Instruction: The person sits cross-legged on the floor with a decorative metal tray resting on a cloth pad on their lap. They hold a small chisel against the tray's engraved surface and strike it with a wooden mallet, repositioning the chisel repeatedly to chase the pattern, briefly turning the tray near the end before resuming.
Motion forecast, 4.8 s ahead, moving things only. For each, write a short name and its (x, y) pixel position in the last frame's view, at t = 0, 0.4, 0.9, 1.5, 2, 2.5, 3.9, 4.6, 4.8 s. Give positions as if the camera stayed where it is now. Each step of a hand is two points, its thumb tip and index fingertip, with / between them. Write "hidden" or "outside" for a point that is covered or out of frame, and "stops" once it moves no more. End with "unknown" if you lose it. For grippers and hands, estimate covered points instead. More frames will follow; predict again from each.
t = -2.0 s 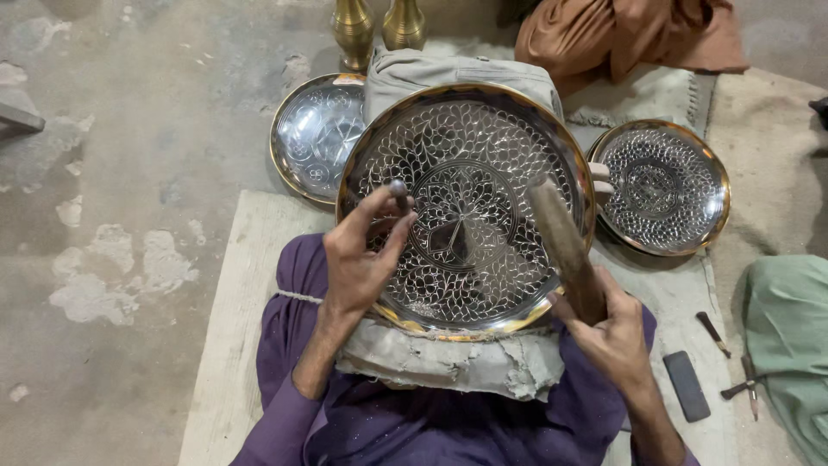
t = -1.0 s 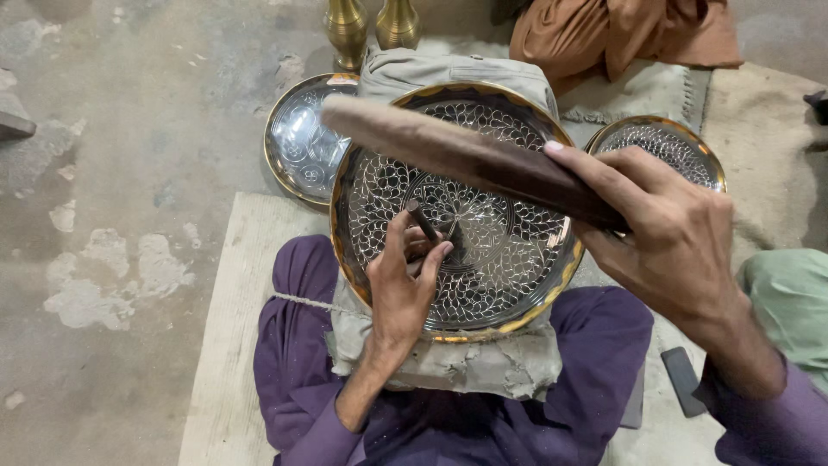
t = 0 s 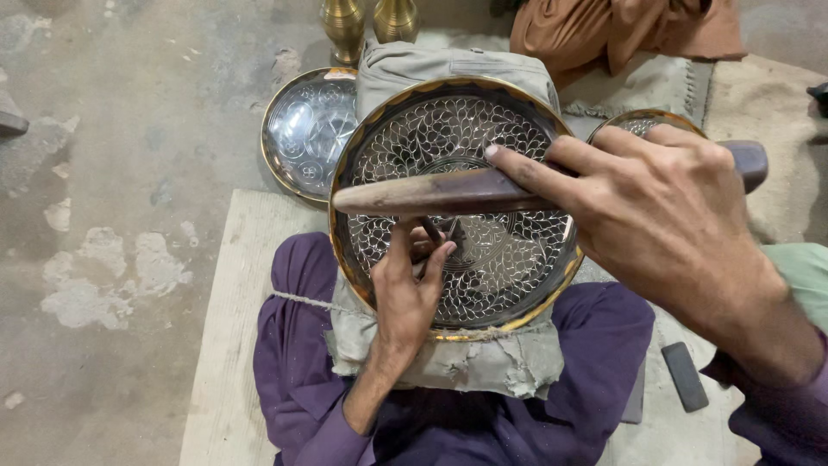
small dark metal chisel: (433, 233) (429, 223) (444, 221) (475, 221) (501, 243) (502, 245) (443, 221) (433, 233) (431, 227)
long wooden mallet stick: (537, 185) (466, 153) (496, 133) (541, 203) (586, 244) (588, 274) (541, 139) (567, 186) (486, 139)
left hand: (449, 247)/(423, 208) (451, 245)/(423, 209) (456, 249)/(439, 209) (466, 248)/(472, 205) (461, 260)/(510, 229) (479, 265)/(514, 229) (450, 248)/(439, 210) (446, 248)/(426, 208) (448, 247)/(424, 209)
right hand: (567, 182)/(502, 147) (566, 198)/(515, 121) (591, 209)/(567, 124) (622, 241)/(597, 187) (615, 299)/(628, 252) (596, 326)/(613, 289) (592, 207)/(598, 121) (581, 188)/(527, 146) (581, 198)/(535, 111)

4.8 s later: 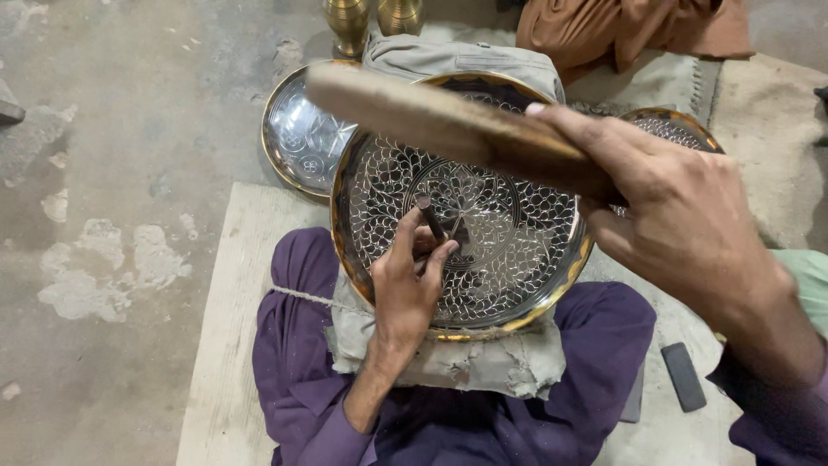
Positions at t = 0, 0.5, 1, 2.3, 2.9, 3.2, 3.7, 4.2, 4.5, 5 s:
small dark metal chisel: (433, 224) (388, 245) (361, 210) (479, 191) (472, 185) (465, 183) (453, 186) (477, 189) (489, 193) (511, 210)
long wooden mallet stick: (492, 137) (547, 166) (588, 191) (610, 162) (560, 129) (544, 109) (531, 135) (588, 133) (582, 140) (675, 198)
left hand: (450, 245)/(426, 206) (417, 246)/(400, 222) (387, 234)/(356, 189) (464, 212)/(484, 169) (467, 213)/(472, 166) (464, 209)/(468, 170) (459, 211)/(452, 172) (472, 214)/(481, 172) (473, 218)/(487, 178) (481, 227)/(521, 193)
right hand: (587, 199)/(543, 110) (619, 215)/(622, 154) (568, 263)/(593, 230) (620, 247)/(655, 182) (631, 195)/(628, 109) (603, 195)/(593, 101) (613, 195)/(577, 114) (640, 211)/(647, 141) (619, 216)/(632, 161) (610, 262)/(631, 235)

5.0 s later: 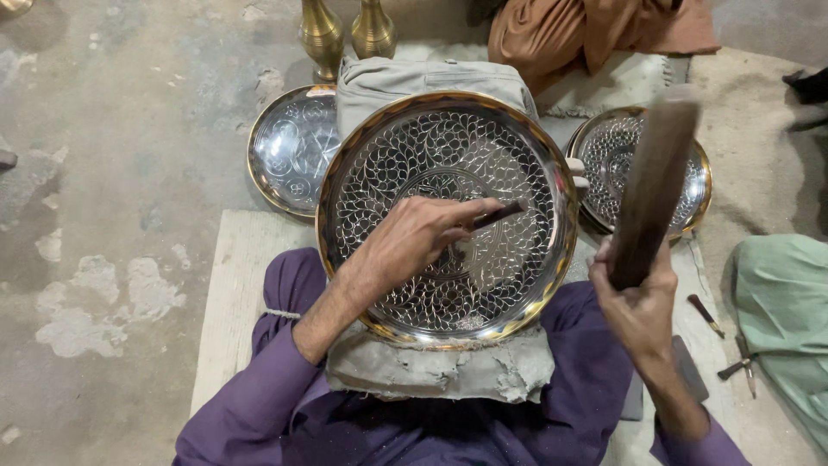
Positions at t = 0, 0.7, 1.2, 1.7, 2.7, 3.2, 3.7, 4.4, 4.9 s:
small dark metal chisel: (493, 216) (462, 198) (467, 204) (475, 208) (483, 221) (493, 231) (500, 253) (496, 242) (501, 257)
long wooden mallet stick: (652, 192) (609, 238) (590, 181) (539, 187) (553, 216) (595, 231) (572, 263) (614, 256) (579, 279)
left hand: (467, 235)/(501, 198) (454, 226)/(466, 178) (453, 230)/(470, 183) (460, 233)/(477, 188) (449, 245)/(488, 200) (463, 250)/(498, 216) (469, 250)/(507, 240) (460, 243)/(503, 230) (473, 244)/(511, 242)
right hand: (596, 259)/(614, 231) (588, 292)/(603, 276) (587, 268)/(614, 218) (605, 257)/(600, 201) (599, 293)/(606, 247) (577, 296)/(602, 276) (583, 302)/(601, 282) (587, 299)/(608, 288) (576, 311)/(595, 287)

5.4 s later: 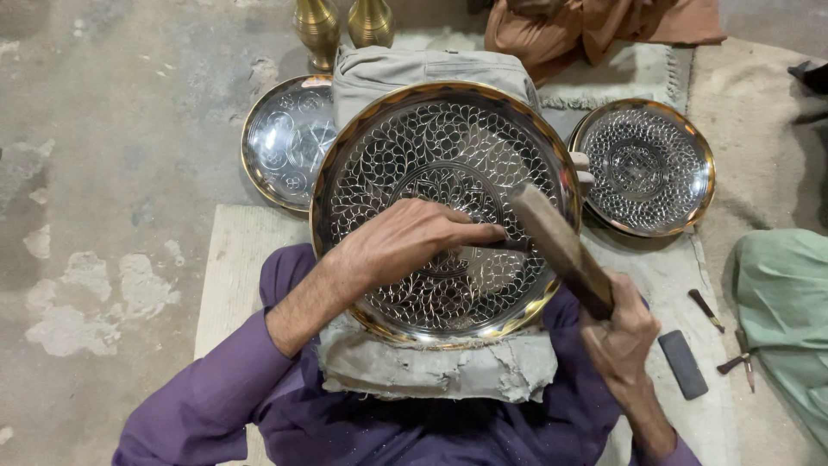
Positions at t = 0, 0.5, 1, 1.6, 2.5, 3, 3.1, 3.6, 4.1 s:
small dark metal chisel: (502, 243) (474, 213) (441, 198) (468, 201) (451, 195) (457, 207) (457, 199) (450, 199) (438, 205)
long wooden mallet stick: (565, 252) (560, 210) (515, 177) (552, 154) (573, 146) (533, 177) (536, 144) (513, 131) (512, 138)
left hand: (461, 233)/(507, 230) (452, 235)/(475, 190) (437, 227)/(437, 184) (452, 230)/(464, 183) (450, 225)/(448, 183) (453, 226)/(458, 183) (452, 229)/(452, 188) (448, 224)/(445, 188) (447, 230)/(433, 191)
right hand: (587, 297)/(596, 277) (620, 277)/(621, 228) (607, 230)/(577, 167) (598, 235)/(599, 178) (593, 227)/(615, 169) (624, 208)/(582, 150) (629, 188)/(597, 121) (603, 173)/(579, 104) (601, 176)/(573, 107)

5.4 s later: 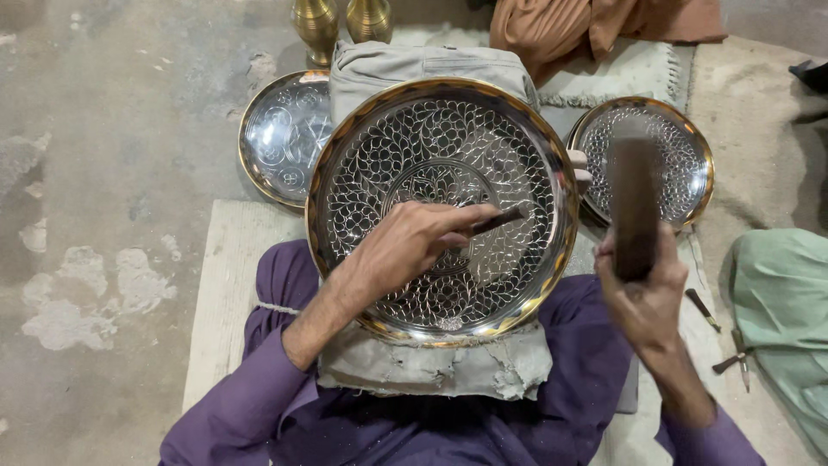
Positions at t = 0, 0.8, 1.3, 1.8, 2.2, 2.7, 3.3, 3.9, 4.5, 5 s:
small dark metal chisel: (494, 221) (505, 247) (478, 205) (454, 191) (456, 189) (444, 202) (474, 217) (486, 228) (453, 200) (428, 201)
long wooden mallet stick: (634, 203) (627, 266) (594, 239) (652, 117) (544, 154) (580, 178) (653, 209) (601, 217) (538, 181) (511, 167)
left hand: (462, 240)/(498, 208) (465, 237)/(507, 234) (456, 232)/(481, 189) (450, 222)/(451, 176) (449, 223)/(452, 180) (442, 220)/(443, 183) (442, 240)/(476, 199) (446, 243)/(489, 209) (439, 226)/(447, 188) (432, 228)/(424, 188)
right hand: (601, 249)/(621, 221) (595, 289)/(613, 279) (600, 287)/(615, 256) (632, 214)/(674, 140) (635, 194)/(593, 131) (655, 212)/(612, 151) (573, 302)/(588, 268) (594, 283)/(611, 229) (611, 234)/(606, 170) (588, 207)/(561, 138)

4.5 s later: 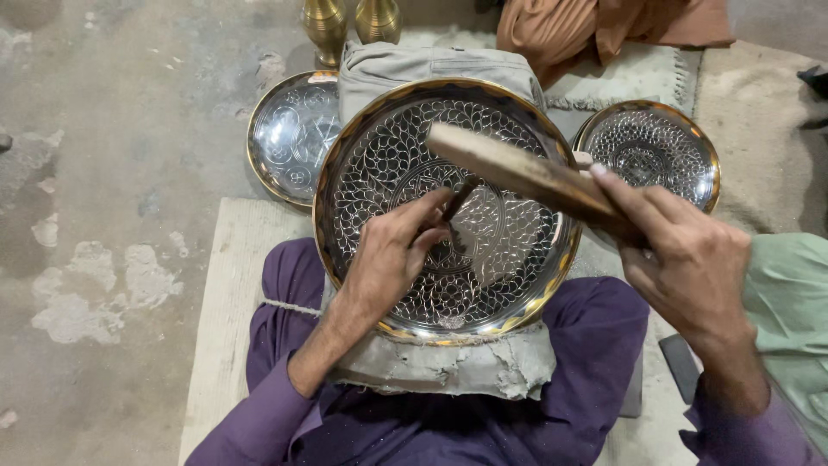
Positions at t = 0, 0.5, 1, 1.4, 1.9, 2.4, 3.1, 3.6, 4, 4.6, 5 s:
small dark metal chisel: (458, 201) (433, 201) (445, 210) (466, 199) (476, 203) (474, 200) (475, 206) (476, 211) (482, 216) (498, 247) (499, 260)
long wooden mallet stick: (543, 183) (516, 168) (521, 161) (561, 149) (577, 148) (540, 162) (530, 178) (533, 190) (631, 169) (568, 260) (603, 306)
left hand: (444, 226)/(452, 189) (437, 228)/(430, 188) (440, 237)/(444, 202) (455, 230)/(464, 189) (458, 233)/(475, 188) (457, 230)/(473, 191) (459, 232)/(475, 188) (460, 239)/(477, 193) (457, 244)/(481, 200) (467, 247)/(508, 234) (460, 251)/(499, 247)
right hand: (615, 237)/(611, 173) (593, 209)/(567, 141) (590, 221)/(580, 148) (595, 235)/(611, 160) (620, 234)/(631, 167) (601, 228)/(605, 156) (597, 236)/(596, 171) (601, 247)/(605, 196) (597, 265)/(611, 217) (586, 311)/(609, 279) (576, 316)/(598, 296)

